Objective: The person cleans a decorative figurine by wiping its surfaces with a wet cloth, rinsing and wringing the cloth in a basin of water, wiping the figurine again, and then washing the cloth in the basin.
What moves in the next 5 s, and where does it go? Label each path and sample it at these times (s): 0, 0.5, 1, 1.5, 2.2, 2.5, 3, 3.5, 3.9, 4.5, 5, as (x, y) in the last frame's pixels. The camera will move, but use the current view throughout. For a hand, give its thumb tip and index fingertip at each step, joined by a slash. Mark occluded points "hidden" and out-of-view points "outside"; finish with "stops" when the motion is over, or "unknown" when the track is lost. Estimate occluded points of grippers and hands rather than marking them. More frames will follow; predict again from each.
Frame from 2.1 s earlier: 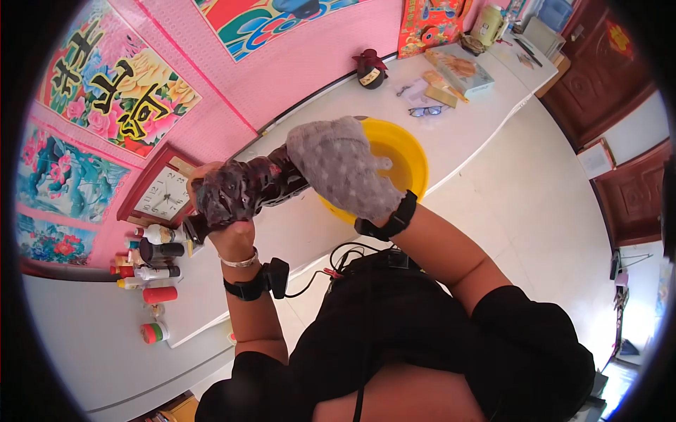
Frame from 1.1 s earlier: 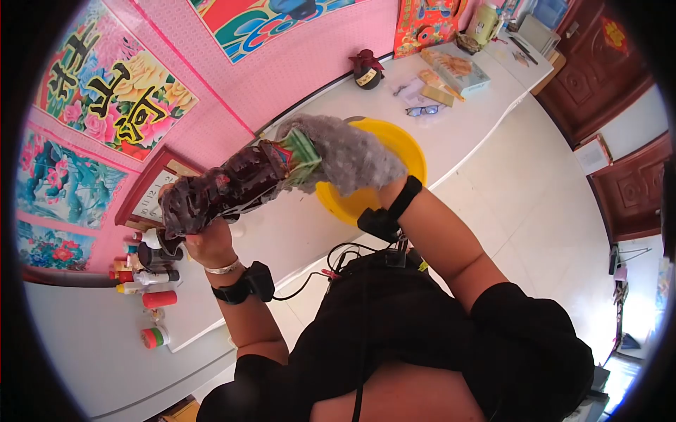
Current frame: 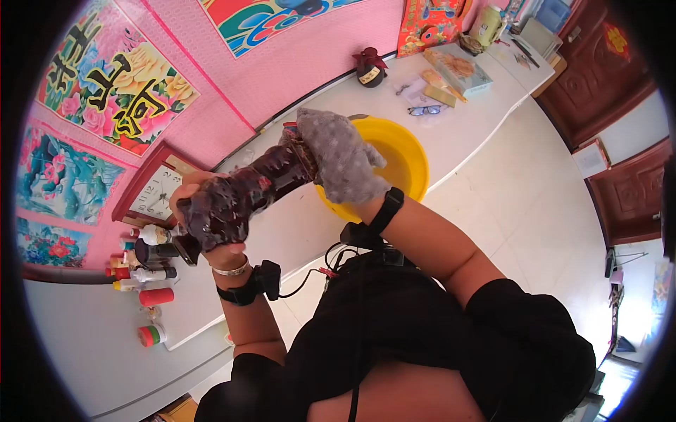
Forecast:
dark brown ceramic lion figurine with green base: (251, 188) (252, 196) (248, 172) (235, 166) (249, 166) (264, 168) (267, 161) (252, 166) (246, 168) (244, 169) (203, 181)
gray dotted cloth: (340, 155) (334, 168) (336, 144) (323, 150) (336, 147) (337, 148) (337, 144) (330, 140) (324, 141) (328, 145) (277, 178)
left hand: (246, 255)/(190, 187) (235, 245)/(196, 186) (205, 214)/(201, 184) (239, 199)/(193, 177) (261, 204)/(208, 172) (273, 206)/(224, 174) (263, 198)/(222, 164) (235, 196)/(213, 162) (226, 199)/(206, 166) (224, 199)/(200, 167) (206, 184)/(192, 165)
right hand: (304, 156)/(295, 119) (291, 189)/(278, 140) (313, 153)/(308, 133) (326, 112)/(330, 103) (311, 144)/(312, 122) (309, 149)/(305, 124) (326, 139)/(323, 112) (308, 140)/(309, 115) (291, 148)/(279, 114) (297, 144)/(285, 121) (263, 229)/(240, 191)

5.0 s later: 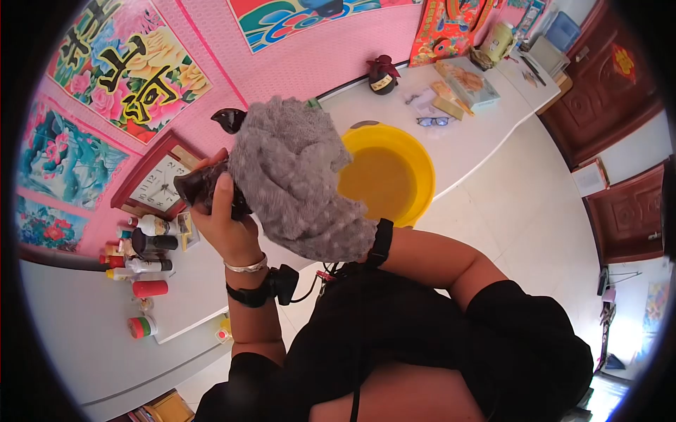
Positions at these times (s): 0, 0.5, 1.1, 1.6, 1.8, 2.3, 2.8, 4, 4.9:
dark brown ceramic lion figurine with green base: (220, 174) (270, 165) (283, 171) (279, 153) (282, 154) (275, 160) (273, 164) (265, 186) (266, 177)
gray dotted cloth: (296, 177) (347, 136) (368, 144) (371, 165) (371, 161) (362, 154) (359, 162) (362, 167) (349, 180)
left hand: (224, 177)/(209, 157) (231, 192)/(215, 162) (201, 198)/(214, 165) (196, 185)/(216, 161) (204, 180)/(224, 157) (208, 166)/(215, 159) (202, 173)/(223, 150) (202, 229)/(202, 182) (169, 199)/(213, 141)
right hand: (277, 228)/(257, 187) (303, 139)/(294, 125) (353, 101)/(330, 117) (333, 124)/(316, 114) (315, 131)/(295, 122) (325, 133)/(318, 116) (314, 154)/(320, 136) (333, 148)/(335, 121) (322, 158)/(326, 140)

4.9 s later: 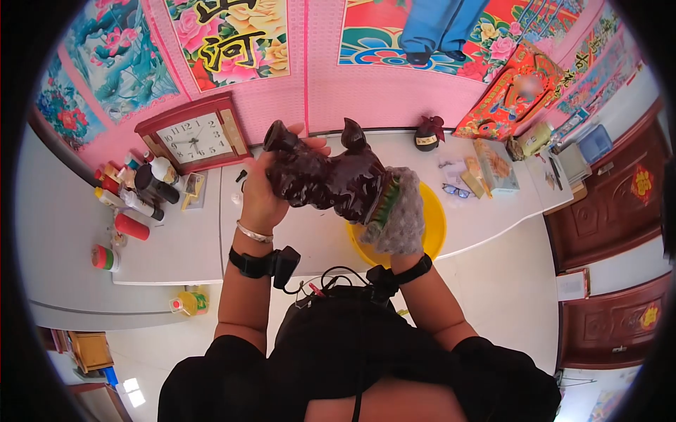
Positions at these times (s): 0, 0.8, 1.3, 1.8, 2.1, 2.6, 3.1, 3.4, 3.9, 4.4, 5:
dark brown ceramic lion figurine with green base: (338, 181) (336, 185) (338, 187) (337, 183) (326, 176) (331, 190) (332, 196) (336, 189) (339, 195) (348, 218) (344, 191)
gray dotted cloth: (399, 214) (408, 229) (403, 235) (398, 235) (392, 232) (373, 174) (379, 169) (383, 174) (394, 170) (373, 163) (389, 175)
left hand: (247, 153)/(302, 126) (256, 138)/(292, 134) (263, 141)/(289, 138) (263, 140)/(290, 129) (297, 150)/(300, 131) (325, 169)/(323, 131) (334, 192)/(324, 134) (345, 188)/(326, 131) (347, 198)/(335, 136) (359, 207)/(344, 138) (357, 210)/(344, 134)
right hand: (387, 187)/(392, 174) (362, 233)/(390, 187) (376, 228)/(375, 191) (380, 211)/(377, 196) (367, 205)/(359, 195) (348, 160)/(354, 153) (352, 168)/(352, 155) (348, 161)/(350, 151) (370, 179)/(361, 150) (351, 181)/(350, 164) (372, 189)/(363, 160)

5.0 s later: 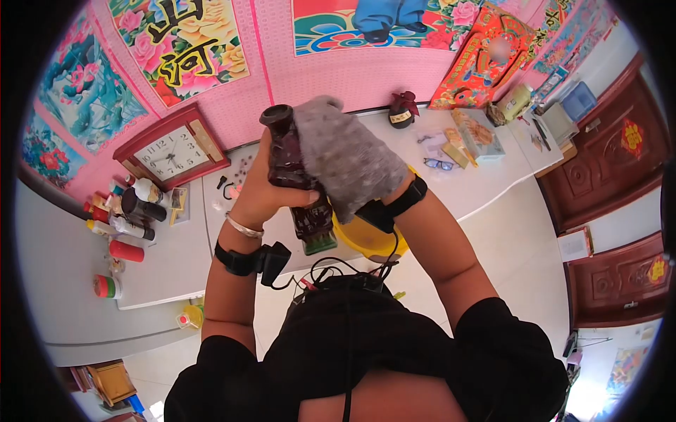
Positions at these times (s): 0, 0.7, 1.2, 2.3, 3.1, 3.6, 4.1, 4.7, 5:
dark brown ceramic lion figurine with green base: (301, 179) (301, 178) (308, 167) (279, 178) (289, 177) (296, 176) (289, 172) (294, 161) (285, 128)
gray dotted cloth: (344, 156) (356, 162) (366, 169) (370, 176) (366, 174) (366, 178) (357, 171) (380, 154) (401, 155)
left hand: (315, 197)/(295, 123) (315, 202)/(293, 117) (330, 198)/(298, 127) (335, 196)/(336, 165) (348, 215)/(368, 204) (349, 219)/(367, 210) (340, 222)/(352, 214) (333, 198)/(350, 189) (305, 121)/(261, 88)
right hand: (331, 173)/(314, 145) (313, 167)/(302, 139) (320, 175)/(312, 136) (329, 201)/(318, 143) (333, 171)/(325, 160) (337, 172)/(335, 157) (325, 176)/(316, 160) (355, 163)/(335, 137) (375, 139)/(367, 113)

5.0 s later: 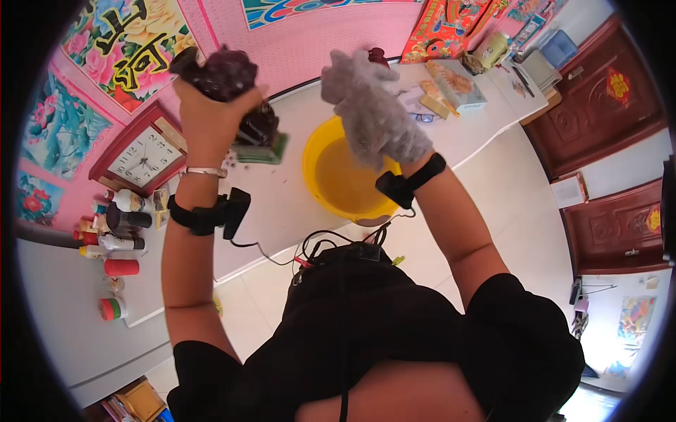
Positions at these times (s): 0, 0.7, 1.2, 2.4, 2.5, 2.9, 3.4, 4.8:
dark brown ceramic lion figurine with green base: (239, 101) (267, 109) (271, 112) (271, 113) (264, 108) (257, 76) (292, 95) (296, 96)
gray dotted cloth: (372, 109) (365, 126) (358, 134) (364, 111) (367, 110) (409, 131) (436, 170) (360, 139)
left hand: (258, 89)/(207, 67) (234, 86)/(247, 70) (242, 95)/(250, 89) (235, 127)/(225, 98) (220, 113)/(221, 90) (236, 62)/(232, 45) (297, 96)/(299, 73) (292, 75)/(298, 73)
right hand: (341, 96)/(328, 70) (336, 144)/(325, 110) (329, 150)/(326, 120) (342, 112)/(349, 99) (339, 108)/(349, 97) (388, 105)/(378, 103) (422, 163)/(420, 136) (356, 142)/(355, 134)

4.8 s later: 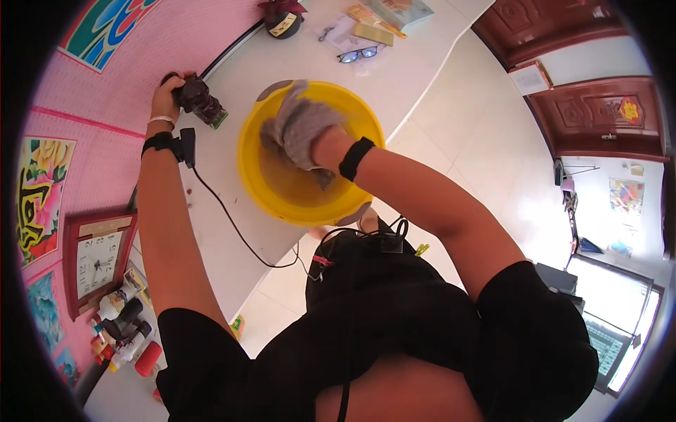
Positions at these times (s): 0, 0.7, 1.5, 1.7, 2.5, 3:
gray dotted cloth: (301, 130) (282, 133) (291, 155) (300, 149) (280, 149) (292, 142)
left hand: (181, 80)/(188, 72) (201, 163)/(195, 154) (275, 141)/(290, 131) (288, 144)/(299, 135) (274, 139)/(289, 130) (281, 140)/(302, 126)
right hand: (298, 137)/(292, 124) (295, 177)/(275, 156) (301, 157)/(290, 143) (295, 148)/(295, 127) (286, 151)/(286, 140) (297, 133)/(299, 114)

